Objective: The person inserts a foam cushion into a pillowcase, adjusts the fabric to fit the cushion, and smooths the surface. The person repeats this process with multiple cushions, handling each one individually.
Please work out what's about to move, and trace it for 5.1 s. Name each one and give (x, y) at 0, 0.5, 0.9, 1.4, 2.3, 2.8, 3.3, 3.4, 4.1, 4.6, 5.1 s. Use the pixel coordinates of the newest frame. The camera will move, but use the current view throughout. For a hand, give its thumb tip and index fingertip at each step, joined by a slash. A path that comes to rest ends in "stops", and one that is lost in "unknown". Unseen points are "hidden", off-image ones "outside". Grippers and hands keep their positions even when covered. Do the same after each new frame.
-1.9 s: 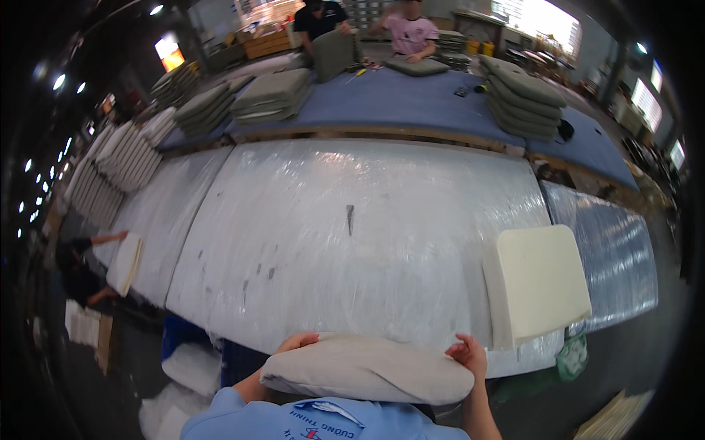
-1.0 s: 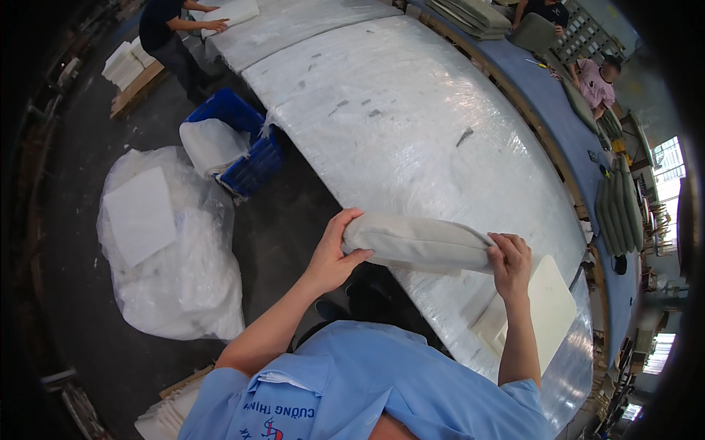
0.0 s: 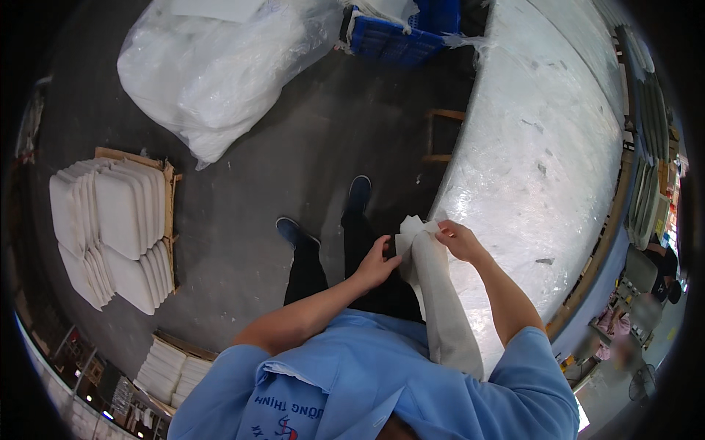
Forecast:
light grey fabric-covered cushion: (443, 299) (442, 301) (448, 299) (423, 318) (496, 346) (484, 329) (514, 349) (524, 351) (509, 340) (518, 335) (502, 319)
left hand: (400, 258)/(390, 236) (389, 237)/(395, 242) (387, 220)/(396, 230) (377, 215)/(381, 225) (478, 337)/(492, 302) (440, 317)/(470, 282) (479, 362)/(507, 339) (472, 368)/(510, 346) (562, 336)/(561, 318) (574, 318)/(571, 309) (567, 321)/(567, 310)
right hand: (436, 231)/(437, 227) (431, 218)/(433, 223) (402, 214)/(418, 225) (394, 208)/(397, 204) (533, 354)/(529, 335) (512, 354)/(531, 364) (559, 362)/(561, 347) (560, 363)/(563, 348) (546, 360)/(553, 336) (518, 369)/(528, 340) (552, 337)/(556, 324)

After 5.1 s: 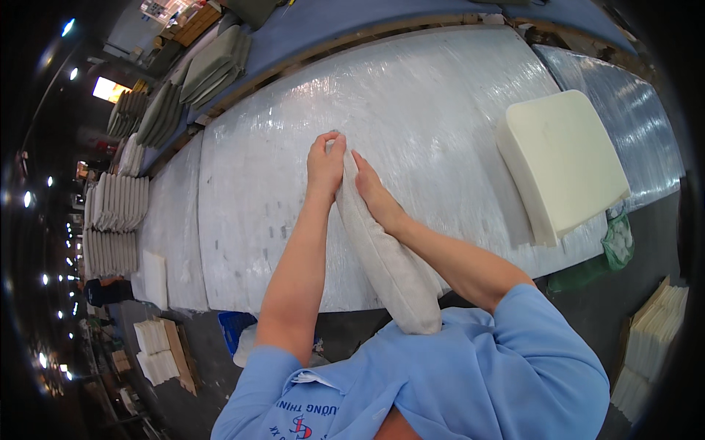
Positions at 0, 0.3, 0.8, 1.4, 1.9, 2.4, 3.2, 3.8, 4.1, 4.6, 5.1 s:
light grey fabric-covered cushion: (383, 253) (380, 234) (387, 242) (384, 250) (383, 257) (367, 257) (378, 267) (385, 254) (407, 242) (413, 245) (418, 256)
left hand: (341, 134)/(338, 134) (341, 119)/(354, 139) (323, 156)/(340, 144) (314, 135)/(343, 139) (284, 154)/(310, 162) (283, 151)/(310, 158) (302, 186)/(314, 177) (312, 210)/(320, 191) (336, 160)/(362, 150) (392, 201)/(356, 177) (374, 191)/(352, 164)
right hand: (356, 173)/(354, 151) (386, 252)/(383, 213) (364, 130)/(353, 123) (403, 289)/(395, 237) (461, 259)/(432, 238) (330, 206)/(319, 181) (443, 237)/(417, 218) (350, 186)/(339, 174) (435, 268)/(421, 232) (401, 173)/(379, 160) (446, 318)/(444, 273)

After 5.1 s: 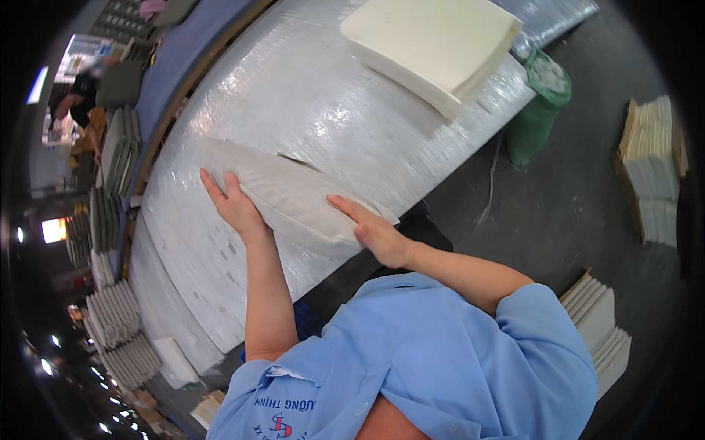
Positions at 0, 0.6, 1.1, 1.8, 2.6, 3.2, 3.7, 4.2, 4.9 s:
light grey fabric-covered cushion: (295, 198) (318, 201) (286, 217) (319, 203) (345, 190) (354, 177) (362, 138) (359, 107) (339, 85)
left hand: (228, 173)/(209, 166) (333, 231)/(335, 221) (226, 193)/(214, 194) (313, 293)/(261, 250) (354, 256)/(305, 196) (390, 244)/(358, 178) (376, 191)/(347, 144) (323, 55)/(337, 61) (303, 37)/(326, 37)
right hand: (350, 235)/(332, 198) (365, 236)/(367, 206) (333, 226)/(328, 214) (369, 99)/(348, 112) (364, 112)/(342, 128) (370, 121)/(352, 139) (393, 97)/(372, 104) (413, 62)/(386, 61) (396, 93)/(395, 79)

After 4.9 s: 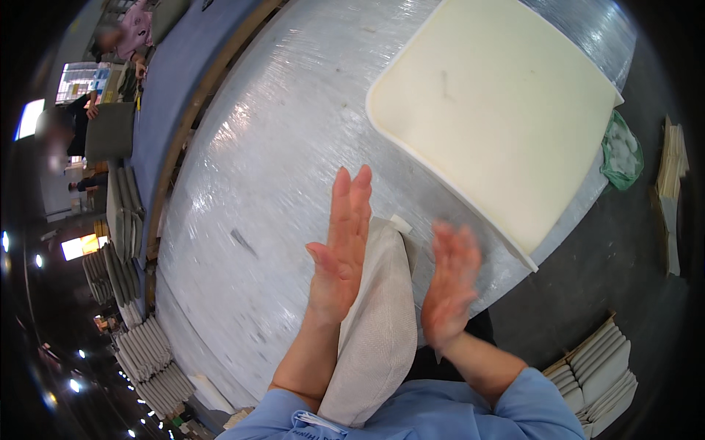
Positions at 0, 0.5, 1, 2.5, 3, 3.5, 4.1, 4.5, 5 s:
light grey fabric-covered cushion: (377, 324) (382, 316) (369, 305) (372, 312) (368, 309) (363, 318) (321, 381) (314, 395) (368, 382)
left hand: (298, 252)/(344, 166) (385, 233)/(414, 126) (298, 245)/(344, 129) (310, 201)/(324, 155) (302, 229)/(297, 150) (332, 218)/(338, 175) (310, 422)/(307, 388) (342, 390)/(302, 376) (369, 398)/(365, 366)
right hand: (461, 309)/(458, 232) (456, 339)/(457, 234) (395, 383)/(397, 296) (413, 310)/(412, 223) (430, 343)/(432, 241) (389, 325)/(403, 261) (348, 366)/(342, 315) (357, 361)/(323, 350) (438, 363)/(429, 357)

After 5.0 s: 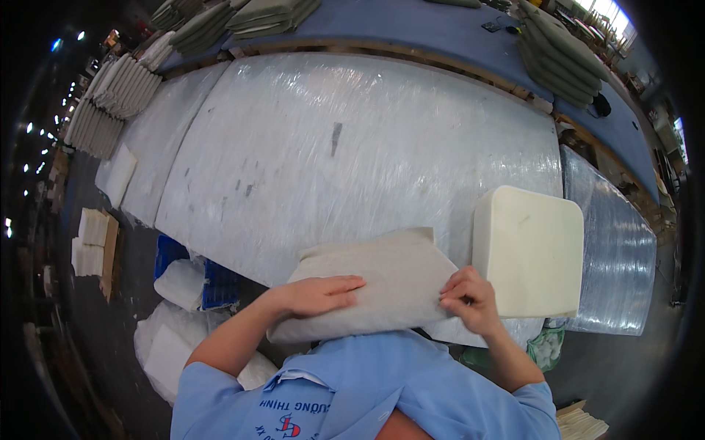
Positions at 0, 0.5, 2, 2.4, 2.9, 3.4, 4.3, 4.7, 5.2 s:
light grey fabric-covered cushion: (372, 286) (371, 302) (367, 313) (361, 313) (370, 305) (365, 308) (392, 281) (403, 269) (419, 262)
left hand: (353, 298)/(360, 279) (338, 253)/(331, 243) (342, 244)/(336, 250) (333, 247)/(330, 250) (337, 238)/(329, 247) (337, 237)/(331, 248) (410, 310)/(419, 264) (424, 291)/(424, 258) (422, 281)/(428, 244)
right hand: (441, 302)/(443, 294) (375, 235)/(376, 230) (376, 237)/(387, 243) (382, 226)/(390, 233) (390, 232)/(398, 234) (392, 231)/(398, 237) (427, 284)/(440, 266) (453, 254)/(446, 250) (451, 262)/(455, 253)

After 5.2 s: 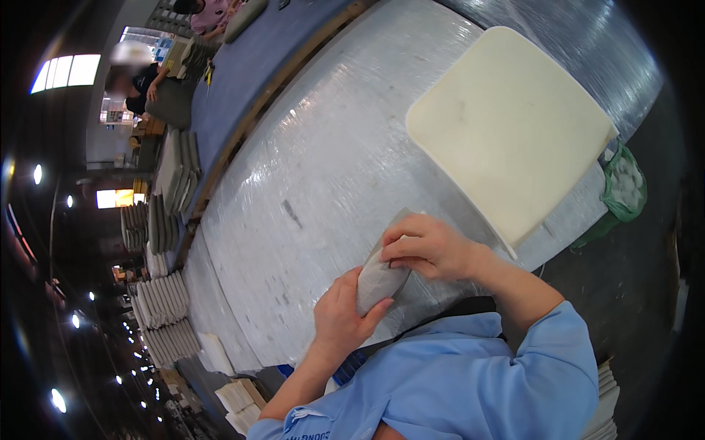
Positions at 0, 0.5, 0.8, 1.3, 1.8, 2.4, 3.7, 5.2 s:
light grey fabric-covered cushion: (363, 295) (352, 287) (361, 277) (373, 268) (373, 299) (357, 302) (440, 302) (411, 354)
left hand: (389, 299)/(364, 268) (386, 289)/(358, 250) (389, 285)/(370, 251) (401, 303)/(383, 264) (364, 287)/(375, 279) (287, 361)/(303, 341) (381, 390)/(384, 372) (363, 319)/(361, 312)
right hand: (399, 262)/(388, 258) (384, 247)/(383, 240) (391, 257)/(382, 232) (428, 240)/(407, 224) (429, 226)/(406, 221) (418, 170)/(401, 183) (471, 306)/(485, 277) (387, 294)/(385, 288)

